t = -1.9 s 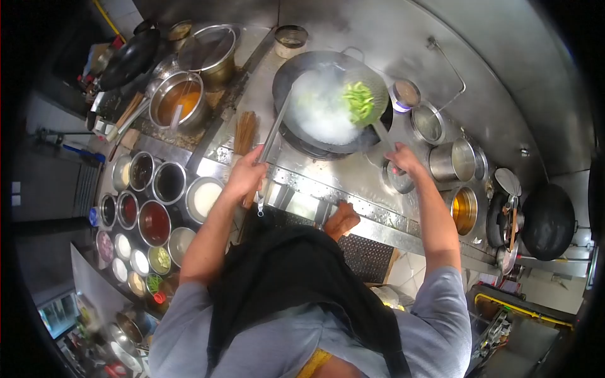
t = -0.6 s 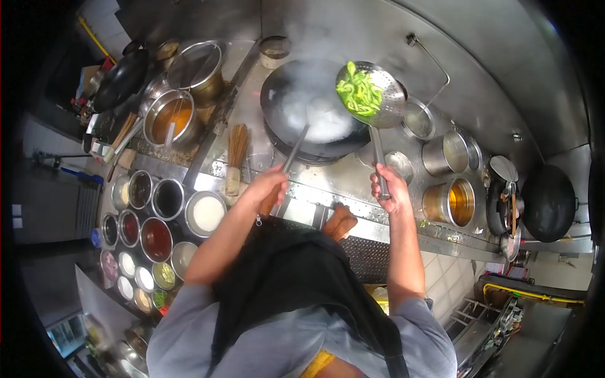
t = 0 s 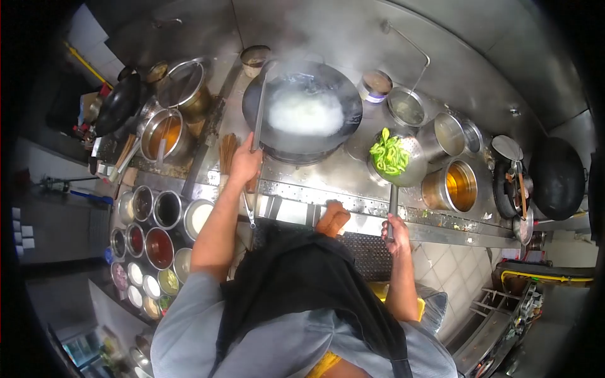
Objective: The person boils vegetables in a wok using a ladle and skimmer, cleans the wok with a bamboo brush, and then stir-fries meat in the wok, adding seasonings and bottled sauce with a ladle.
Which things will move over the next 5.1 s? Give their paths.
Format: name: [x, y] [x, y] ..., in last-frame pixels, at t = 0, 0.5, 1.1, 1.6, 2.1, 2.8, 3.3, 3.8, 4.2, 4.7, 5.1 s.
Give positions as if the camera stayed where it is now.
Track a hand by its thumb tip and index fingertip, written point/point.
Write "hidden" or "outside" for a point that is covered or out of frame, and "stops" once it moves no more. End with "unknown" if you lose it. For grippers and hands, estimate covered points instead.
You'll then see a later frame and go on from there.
long steel ladle with wooden handle: [260, 112] [271, 130] [334, 103] [291, 111] [256, 119] [264, 136] [275, 132] [274, 123] [242, 139] [292, 126] [448, 187]
small steel bowl: hidden hidden outside outside [419, 228] [361, 69] [344, 105] [313, 107] [312, 77] [427, 150] [457, 248]
green vegetable chunks: hidden hidden outside outside [417, 226] [303, 110] stops
left hand: [259, 152]/[253, 135] [275, 183]/[262, 161] [331, 159]/[328, 163] [331, 140]/[329, 146] [247, 173]/[252, 160] [272, 177]/[261, 163] [254, 172]/[269, 164] [246, 179]/[252, 158] [224, 195]/[220, 173] [272, 191]/[269, 165] [435, 214]/[441, 197]
right hand: [390, 215]/[390, 216] [397, 227]/[393, 227] [322, 366]/[322, 364] outside [421, 255]/[420, 259] [381, 77]/[386, 78] [364, 109]/[367, 112] [337, 102]/[339, 104] [335, 88]/[335, 89] [435, 174]/[434, 172] [455, 265]/[454, 266]

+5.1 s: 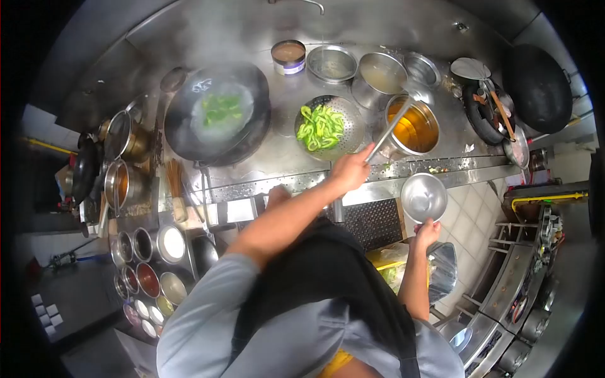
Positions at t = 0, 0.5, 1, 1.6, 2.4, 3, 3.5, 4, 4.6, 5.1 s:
long steel ladle with wooden handle: [388, 130] [404, 138] [404, 138] [404, 138] [404, 138] [404, 138] hidden hidden hidden [403, 127]
perforated steel skimmer: [330, 129] [330, 128] [324, 127] [319, 118] [322, 125] [324, 118] stops
small steel bowl: [423, 198] [396, 185] [358, 158] [346, 152] [361, 177] [249, 244] [214, 376] outside hidden hidden
sliced green peppers: [320, 128] [320, 127] [313, 117] [334, 151] [355, 175] [263, 216] [219, 341] outside hidden hidden
left hand: [369, 167]/[371, 145] [343, 189]/[338, 190] [308, 209]/[299, 191] [300, 210]/[286, 196] [320, 186]/[316, 186] [236, 280]/[235, 275] [243, 366]/[239, 362] outside [177, 337]/[177, 327] [322, 219]/[323, 201]
right hand: [430, 217]/[429, 219] [406, 198]/[406, 203] [368, 168]/[369, 173] [354, 164]/[355, 165] [371, 189]/[370, 186] [281, 231]/[277, 227] [218, 353]/[216, 354] outside/[257, 377] [313, 241]/[310, 243] [382, 137]/[382, 136]

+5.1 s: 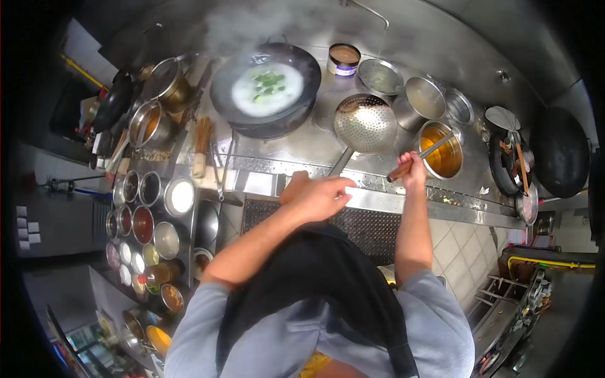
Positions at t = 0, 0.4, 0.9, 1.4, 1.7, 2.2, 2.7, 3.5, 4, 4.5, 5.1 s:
long steel ladle with wooden handle: [432, 149] [391, 96] [384, 87] [348, 99] [321, 100] [200, 143] [205, 93] [195, 103] [212, 91] [211, 99] [219, 102]
perforated steel skimmer: [365, 124] [365, 124] [382, 117] [375, 89] [369, 95] [334, 126] [322, 125] [325, 111] stops
left hand: [349, 200]/[353, 185] [363, 147]/[360, 129] [380, 100]/[379, 101] [324, 146]/[325, 122] [289, 170]/[288, 141] [184, 179]/[188, 157] [200, 138]/[195, 121] [181, 156]/[179, 138] [203, 125]/[203, 113] [196, 133]/[199, 130] [205, 142]/[208, 128]
right hand: [412, 152]/[412, 152] [361, 165]/[365, 167] [372, 168]/[370, 168] [375, 146]/[376, 143] [371, 154]/[371, 151] [328, 189]/[328, 188] [327, 187]/[331, 186] [322, 262]/[325, 260] [323, 227]/[322, 227] [318, 269]/[318, 270] [330, 223]/[329, 224]

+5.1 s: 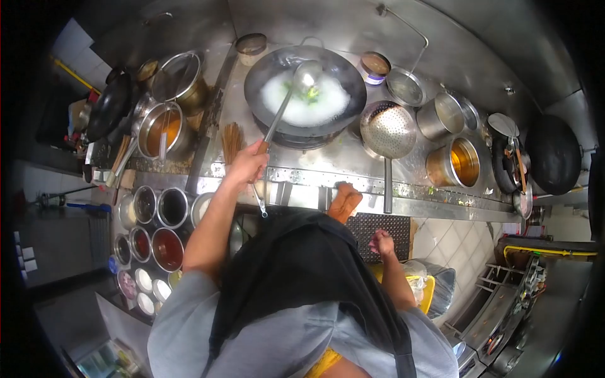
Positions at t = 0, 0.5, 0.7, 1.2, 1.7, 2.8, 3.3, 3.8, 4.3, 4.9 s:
long steel ladle with wooden handle: [282, 112] [293, 121] [292, 121] [297, 118] [283, 115] [289, 128] [268, 163] [275, 339] outside [255, 360]
perforated steel skimmer: [389, 130] [389, 130] [389, 130] [401, 128] [342, 92] [345, 80] [395, 134] [377, 162] [384, 151] [392, 137]
green vegetable chunks: [308, 92] [308, 92] [308, 92] [333, 93] [317, 98] [301, 84] [256, 124] [231, 334] outside hidden
left hand: [267, 158]/[264, 141] [264, 165]/[268, 158] [261, 168]/[266, 161] [263, 170]/[268, 163] [261, 184]/[254, 159] [256, 190]/[270, 179] [277, 227]/[271, 207] [335, 358]/[313, 343] [375, 376]/outside [332, 356]/[312, 366]
right hand: [376, 232]/[374, 232] [382, 244]/[378, 245] [403, 217]/[394, 216] [391, 198]/[391, 198] [353, 171]/[353, 171] [346, 152]/[347, 149] [396, 187]/[396, 189] [385, 181]/[382, 168] [327, 274]/[312, 274] [355, 248]/[346, 245]

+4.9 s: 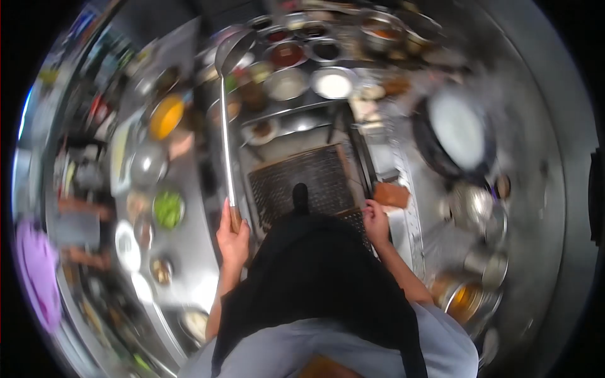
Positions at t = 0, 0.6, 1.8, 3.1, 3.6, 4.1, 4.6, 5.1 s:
long steel ladle with wooden handle: [226, 128] [432, 105] [426, 105] [484, 137] [495, 244] [500, 229] [515, 237] [494, 240]
left hand: [244, 220]/[226, 198] [372, 92]/[390, 86] [373, 122]/[381, 111] [432, 163]/[439, 167] [358, 139]/[361, 136] [284, 182]/[282, 185] [311, 159]/[309, 164] [290, 183]/[289, 181]
right hand: [368, 212]/[368, 201] [416, 271]/[422, 275] [328, 248]/[325, 250] [432, 170]/[431, 159] [464, 250]/[467, 252] [503, 232]/[504, 235] [499, 248]/[497, 249] [494, 249]/[493, 249]

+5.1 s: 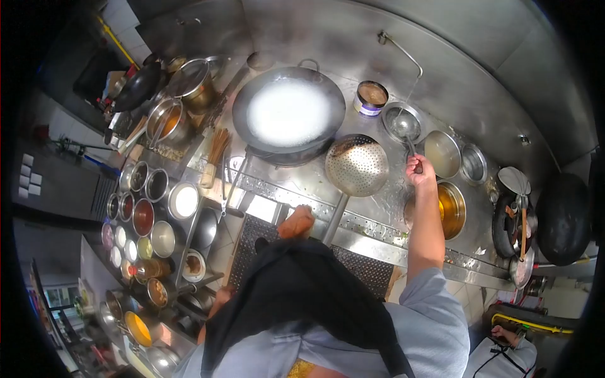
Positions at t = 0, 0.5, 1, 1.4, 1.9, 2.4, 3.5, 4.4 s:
long steel ladle with wooden handle: [409, 142] [421, 142] [455, 212] [431, 223] stops
left hand: [236, 291]/[235, 289] [235, 276]/[236, 277] [225, 250]/[228, 252] [202, 223]/[207, 222] [206, 232]/[210, 228] [211, 244]/[213, 244] [233, 282]/[236, 279] [229, 300]/[232, 293]
right hand: [414, 154]/[413, 155] [414, 180]/[415, 177] [410, 232]/[415, 233] [395, 236]/[395, 239] [335, 288]/[324, 294] [307, 299]/[305, 300] [323, 315]/[323, 313] [318, 320]/[315, 321]

